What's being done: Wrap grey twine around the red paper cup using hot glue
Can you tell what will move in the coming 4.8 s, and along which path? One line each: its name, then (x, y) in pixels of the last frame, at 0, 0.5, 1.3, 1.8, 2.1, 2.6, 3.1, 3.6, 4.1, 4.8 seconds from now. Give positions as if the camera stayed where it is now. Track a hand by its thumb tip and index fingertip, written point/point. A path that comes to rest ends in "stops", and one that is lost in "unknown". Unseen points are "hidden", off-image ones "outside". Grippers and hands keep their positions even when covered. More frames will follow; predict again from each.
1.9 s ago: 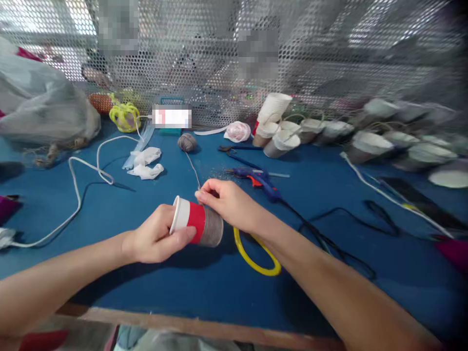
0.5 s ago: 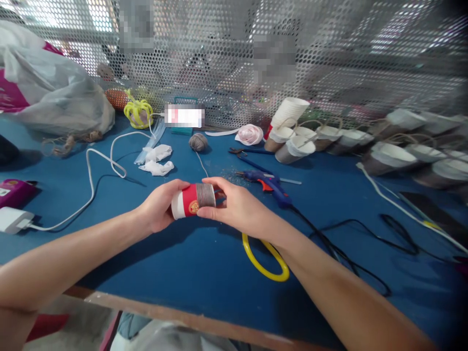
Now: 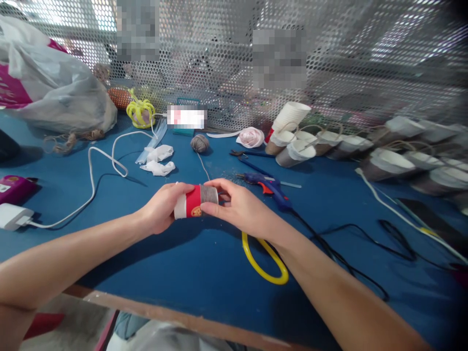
red paper cup: (196, 201) (195, 201) (196, 201) (196, 198) (202, 196) (200, 211) (203, 215) (198, 206) stops
blue hot glue gun: (268, 186) (268, 186) (268, 186) (268, 186) (268, 186) (268, 186) (268, 186) (266, 184) (275, 191) (256, 226)
left hand: (194, 186)/(199, 192) (192, 186)/(196, 192) (195, 187)/(199, 195) (195, 187)/(199, 195) (205, 195)/(206, 201) (210, 206)/(200, 211) (209, 203)/(200, 214) (200, 196)/(191, 212) (200, 194)/(185, 208) (201, 192)/(200, 211)
right hand: (202, 205)/(203, 188) (198, 212)/(202, 187) (202, 211)/(202, 186) (204, 208)/(205, 184) (212, 210)/(211, 190) (203, 232)/(203, 195) (221, 191)/(212, 184) (272, 197)/(277, 196) (258, 206)/(258, 208) (246, 232)/(248, 233)

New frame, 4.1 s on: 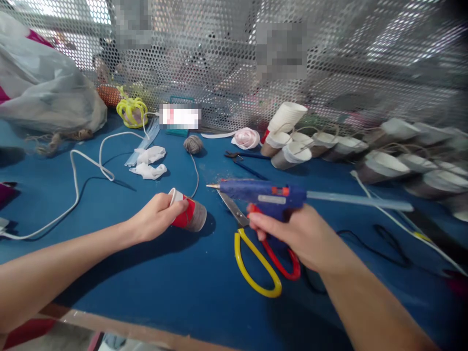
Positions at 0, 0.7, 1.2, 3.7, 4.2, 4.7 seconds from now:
blue hot glue gun: (268, 198) (246, 234) (245, 241) (251, 233) (247, 240) (251, 216)
left hand: (189, 200)/(173, 216) (190, 198)/(189, 219) (191, 197)/(182, 216) (191, 204)/(182, 223) (191, 201)/(184, 220) (189, 209)/(177, 224)
right hand: (250, 214)/(250, 216) (236, 243)/(238, 243) (237, 245)/(236, 244) (247, 243)/(239, 244) (239, 243)/(240, 249) (240, 227)/(248, 243)

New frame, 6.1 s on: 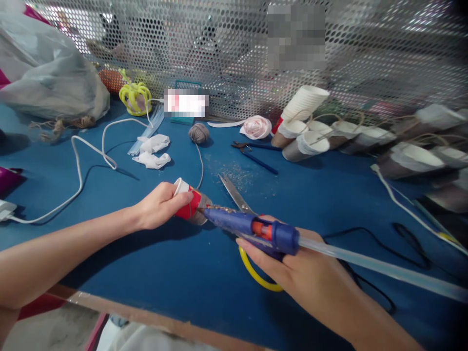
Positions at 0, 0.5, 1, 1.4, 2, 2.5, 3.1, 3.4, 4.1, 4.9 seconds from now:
red paper cup: (192, 203) (191, 203) (194, 205) (193, 200) (193, 205) (197, 212) (197, 212) (197, 214) (193, 212) (196, 217)
blue hot glue gun: (256, 231) (258, 227) (252, 206) (281, 176) (271, 174) (277, 181) stops
grey twine: (202, 168) (202, 168) (202, 168) (202, 168) (202, 168) (202, 168) (202, 168) (197, 170) (217, 161) (211, 167)
left hand: (194, 194)/(186, 213) (194, 193)/(183, 212) (194, 200)/(181, 216) (190, 196)/(177, 213) (188, 199)/(177, 219) (191, 212)/(177, 227) (195, 200)/(184, 218) (194, 205)/(178, 222) (194, 196)/(184, 212) (194, 208)/(177, 226)
right hand: (250, 236)/(243, 242) (250, 237)/(243, 236) (239, 219)/(259, 242) (266, 189)/(271, 196) (267, 175)/(275, 188) (202, 175)/(187, 195) (212, 167)/(211, 187) (199, 181)/(195, 193) (214, 167)/(220, 177) (207, 175)/(211, 188)

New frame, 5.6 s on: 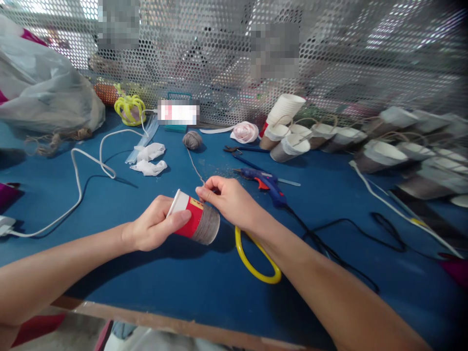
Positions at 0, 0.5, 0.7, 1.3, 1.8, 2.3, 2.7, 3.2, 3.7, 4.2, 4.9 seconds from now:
red paper cup: (195, 218) (194, 218) (194, 216) (182, 195) (186, 190) (179, 195) (183, 196) (185, 200) (185, 200) (182, 203) (181, 203)
blue hot glue gun: (266, 182) (266, 182) (266, 182) (266, 182) (266, 182) (266, 182) (266, 182) (263, 181) (268, 175) (240, 210) (236, 222)
grey twine: (199, 175) (194, 174) (194, 173) (188, 167) stops
left hand: (189, 211)/(175, 230) (189, 207)/(176, 228) (190, 202)/(181, 222) (177, 176)/(179, 188) (182, 183)/(190, 193) (187, 184)/(184, 190) (185, 186)/(187, 193) (187, 191)/(188, 200) (187, 193)/(186, 204) (185, 192)/(186, 202) (185, 190)/(188, 200)
right hand: (196, 188)/(203, 198) (193, 190)/(202, 200) (193, 189)/(202, 199) (206, 171)/(204, 182) (200, 185)/(211, 195) (191, 209)/(197, 211) (196, 195)/(206, 207) (266, 189)/(277, 193) (251, 190)/(254, 201) (228, 218)/(229, 216) (228, 231)/(226, 229)

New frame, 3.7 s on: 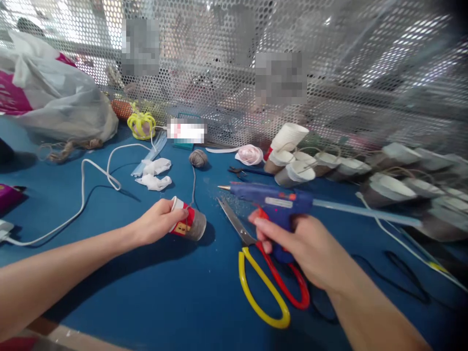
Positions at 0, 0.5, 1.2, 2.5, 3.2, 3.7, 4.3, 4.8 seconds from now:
blue hot glue gun: (275, 204) (245, 237) (240, 251) (243, 241) (235, 258) (244, 230) (245, 229) (240, 248)
right hand: (257, 218)/(259, 229) (232, 246)/(232, 242) (231, 261)/(229, 257) (231, 246)/(232, 246) (225, 263)/(228, 260) (231, 240)/(236, 243) (233, 240)/(237, 253) (233, 252)/(233, 256)

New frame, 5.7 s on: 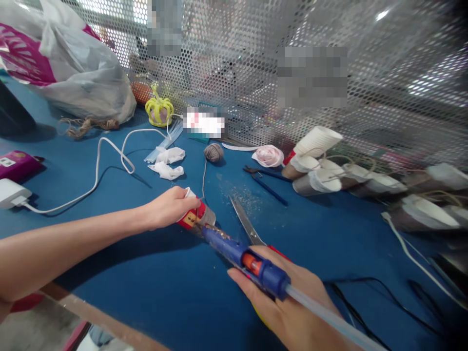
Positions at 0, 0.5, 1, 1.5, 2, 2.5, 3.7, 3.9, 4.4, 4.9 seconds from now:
red paper cup: (196, 214) (201, 209) (202, 211) (207, 218) (202, 215) (204, 221) (210, 227) (201, 212) (197, 200) (207, 205)
blue hot glue gun: (247, 262) (310, 201) (285, 206) (292, 217) stops
grey twine: (204, 179) (204, 179) (204, 179) (204, 179) (237, 173) (242, 179) (215, 190) (203, 171) stops
left hand: (200, 203)/(199, 214) (203, 199)/(200, 209) (204, 201)/(204, 215) (207, 211)/(198, 226) (206, 204)/(201, 210) (211, 212)/(206, 220) (213, 225)/(208, 235) (203, 196)/(206, 205) (197, 183)/(203, 190) (209, 200)/(213, 208)
right hand: (235, 263)/(239, 263) (289, 208)/(283, 209) (285, 207)/(287, 229) (217, 180)/(204, 199) (231, 181)/(230, 190) (236, 181)/(238, 193) (215, 194)/(219, 206) (230, 180)/(227, 194) (207, 206)/(213, 183) (219, 208)/(218, 192)

